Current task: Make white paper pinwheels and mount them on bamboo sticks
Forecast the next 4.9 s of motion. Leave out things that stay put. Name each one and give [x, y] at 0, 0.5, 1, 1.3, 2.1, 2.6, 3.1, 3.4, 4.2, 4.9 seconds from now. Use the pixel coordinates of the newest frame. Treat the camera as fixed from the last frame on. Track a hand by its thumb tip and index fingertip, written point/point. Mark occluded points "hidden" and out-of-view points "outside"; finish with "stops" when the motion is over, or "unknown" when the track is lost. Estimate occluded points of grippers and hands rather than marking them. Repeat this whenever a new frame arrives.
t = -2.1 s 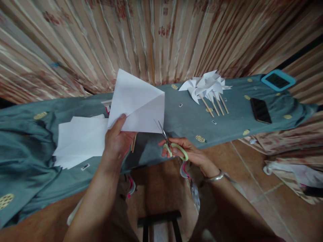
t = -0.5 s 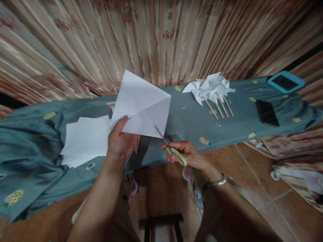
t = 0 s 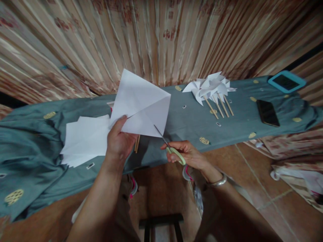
creased white paper square: [140, 110] [140, 109] [148, 111] [148, 111] [153, 114] [154, 115] [154, 115] [154, 116] [146, 112] [174, 139]
green-handled scissors: [169, 147] [169, 146] [171, 145] [170, 145] [172, 144] [173, 145] [173, 145] [173, 144] [197, 130] [197, 128]
left hand: [127, 115]/[125, 104] [128, 116]/[126, 106] [135, 118]/[133, 109] [135, 118]/[133, 109] [140, 120]/[138, 112] [142, 121]/[143, 113] [142, 121]/[142, 112] [142, 121]/[143, 112] [133, 117]/[134, 109] [160, 133]/[160, 133]
right hand: [168, 158]/[160, 151] [168, 158]/[161, 151] [170, 158]/[162, 149] [168, 156]/[162, 149] [170, 154]/[163, 149] [170, 155]/[170, 154] [169, 155]/[169, 152] [168, 155]/[169, 153] [189, 135]/[188, 133] [188, 138]/[188, 129]

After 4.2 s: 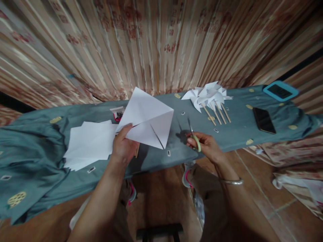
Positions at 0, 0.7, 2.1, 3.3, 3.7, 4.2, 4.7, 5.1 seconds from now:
creased white paper square: [146, 119] [173, 144] [153, 120] [143, 119] [128, 114] [127, 114] [130, 113] [133, 115]
green-handled scissors: [194, 136] [194, 135] [173, 129] [163, 127] [153, 141] [152, 147] stops
left hand: [135, 124]/[135, 116] [160, 138]/[159, 138] [163, 133]/[154, 122] [138, 121]/[138, 116] [122, 116]/[124, 111] [121, 115]/[122, 111] [123, 115]/[125, 110] [126, 116]/[128, 112]
right hand: [187, 141]/[186, 139] [186, 144]/[186, 135] [160, 133]/[165, 127] [153, 131]/[158, 130] [145, 145]/[147, 148] [146, 151]/[147, 155] [146, 147]/[145, 152] [147, 147]/[145, 152]

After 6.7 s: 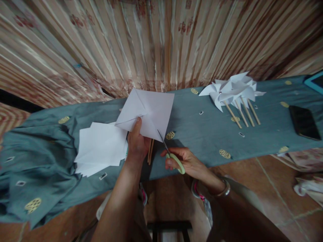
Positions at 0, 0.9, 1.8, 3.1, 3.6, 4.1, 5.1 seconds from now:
creased white paper square: [147, 114] [146, 113] [156, 118] [160, 118] [161, 119] [163, 119] [151, 118]
green-handled scissors: [170, 153] [169, 152] [172, 149] [175, 148] [175, 148] [175, 148] [177, 152]
left hand: [140, 117]/[143, 112] [139, 117]/[141, 112] [151, 120]/[153, 117] [155, 122]/[156, 118] [156, 123]/[155, 117] [157, 124]/[156, 117] [146, 121]/[148, 119]
right hand: [164, 162]/[161, 159] [163, 162]/[163, 159] [166, 159]/[164, 156] [168, 157]/[169, 158] [167, 158]/[169, 157] [168, 158]/[170, 158] [173, 163]/[169, 159]

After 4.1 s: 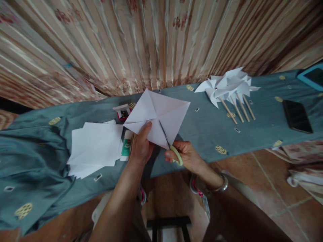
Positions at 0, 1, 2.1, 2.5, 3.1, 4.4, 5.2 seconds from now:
creased white paper square: [157, 117] [145, 116] [181, 129] [176, 127] [145, 116] [148, 118] [148, 117]
green-handled scissors: [171, 146] [172, 150] [212, 122] [208, 124] [185, 152] [174, 161] [174, 161]
left hand: [151, 122]/[150, 116] [139, 119]/[142, 117] [149, 128]/[166, 127] [152, 127]/[163, 123] [129, 118]/[135, 112] [132, 118]/[136, 111] [132, 119]/[137, 112]
right hand: [162, 156]/[165, 157] [168, 162]/[165, 157] [197, 125]/[199, 125] [194, 127]/[195, 126] [184, 147]/[172, 150] [171, 172]/[162, 165] [171, 173]/[162, 165]

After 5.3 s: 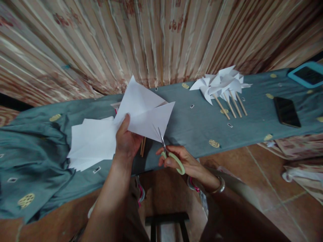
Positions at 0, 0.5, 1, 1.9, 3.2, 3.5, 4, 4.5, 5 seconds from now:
creased white paper square: [144, 112] [143, 111] [142, 111] [143, 111] [151, 114] [150, 114] [155, 115] stops
left hand: [129, 113]/[133, 107] [126, 113]/[132, 107] [126, 113]/[131, 107] [127, 113]/[133, 106] [136, 114]/[141, 110] [135, 115]/[141, 110] [140, 116]/[145, 114] [141, 116]/[146, 113] [142, 117]/[147, 113]
right hand: [163, 161]/[157, 157] [161, 164]/[156, 159] [158, 166]/[157, 157] [159, 165]/[157, 156] [159, 162]/[160, 154] [158, 160]/[159, 154] [159, 159]/[160, 152] [160, 159]/[161, 153] [161, 157]/[164, 156]

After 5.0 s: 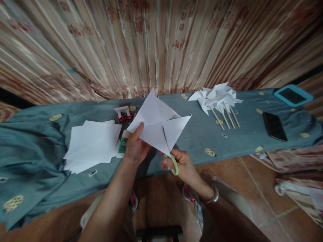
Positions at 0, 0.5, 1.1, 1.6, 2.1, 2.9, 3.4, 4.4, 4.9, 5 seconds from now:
creased white paper square: [158, 123] [158, 124] [145, 119] [174, 135] [175, 141] [163, 145] stops
green-handled scissors: [170, 155] [170, 154] [182, 159] [207, 129] stops
green and white glue stick: [123, 145] [123, 145] [123, 145] [123, 145] [123, 145] [123, 145] [123, 143] [138, 140] [153, 139] [165, 132]
white glue stick cap: [126, 134] [126, 134] [126, 134] [126, 134] [126, 134] [126, 134] [126, 134] [129, 129] [121, 128] [123, 128]
left hand: [144, 122]/[149, 119] [144, 122]/[150, 118] [132, 119]/[134, 113] [161, 133]/[162, 132] [161, 138]/[151, 119] [151, 149]/[154, 132] [123, 145]/[123, 132] [137, 143]/[134, 130] [126, 130]/[124, 127] [130, 133]/[127, 126]
right hand: [160, 162]/[163, 162] [159, 162]/[163, 162] [175, 167]/[174, 161] [207, 135]/[210, 126] [192, 133]/[191, 121] [165, 136]/[167, 122] [170, 139]/[171, 128] [141, 150]/[140, 141] [159, 145]/[157, 139] [170, 141]/[168, 133]

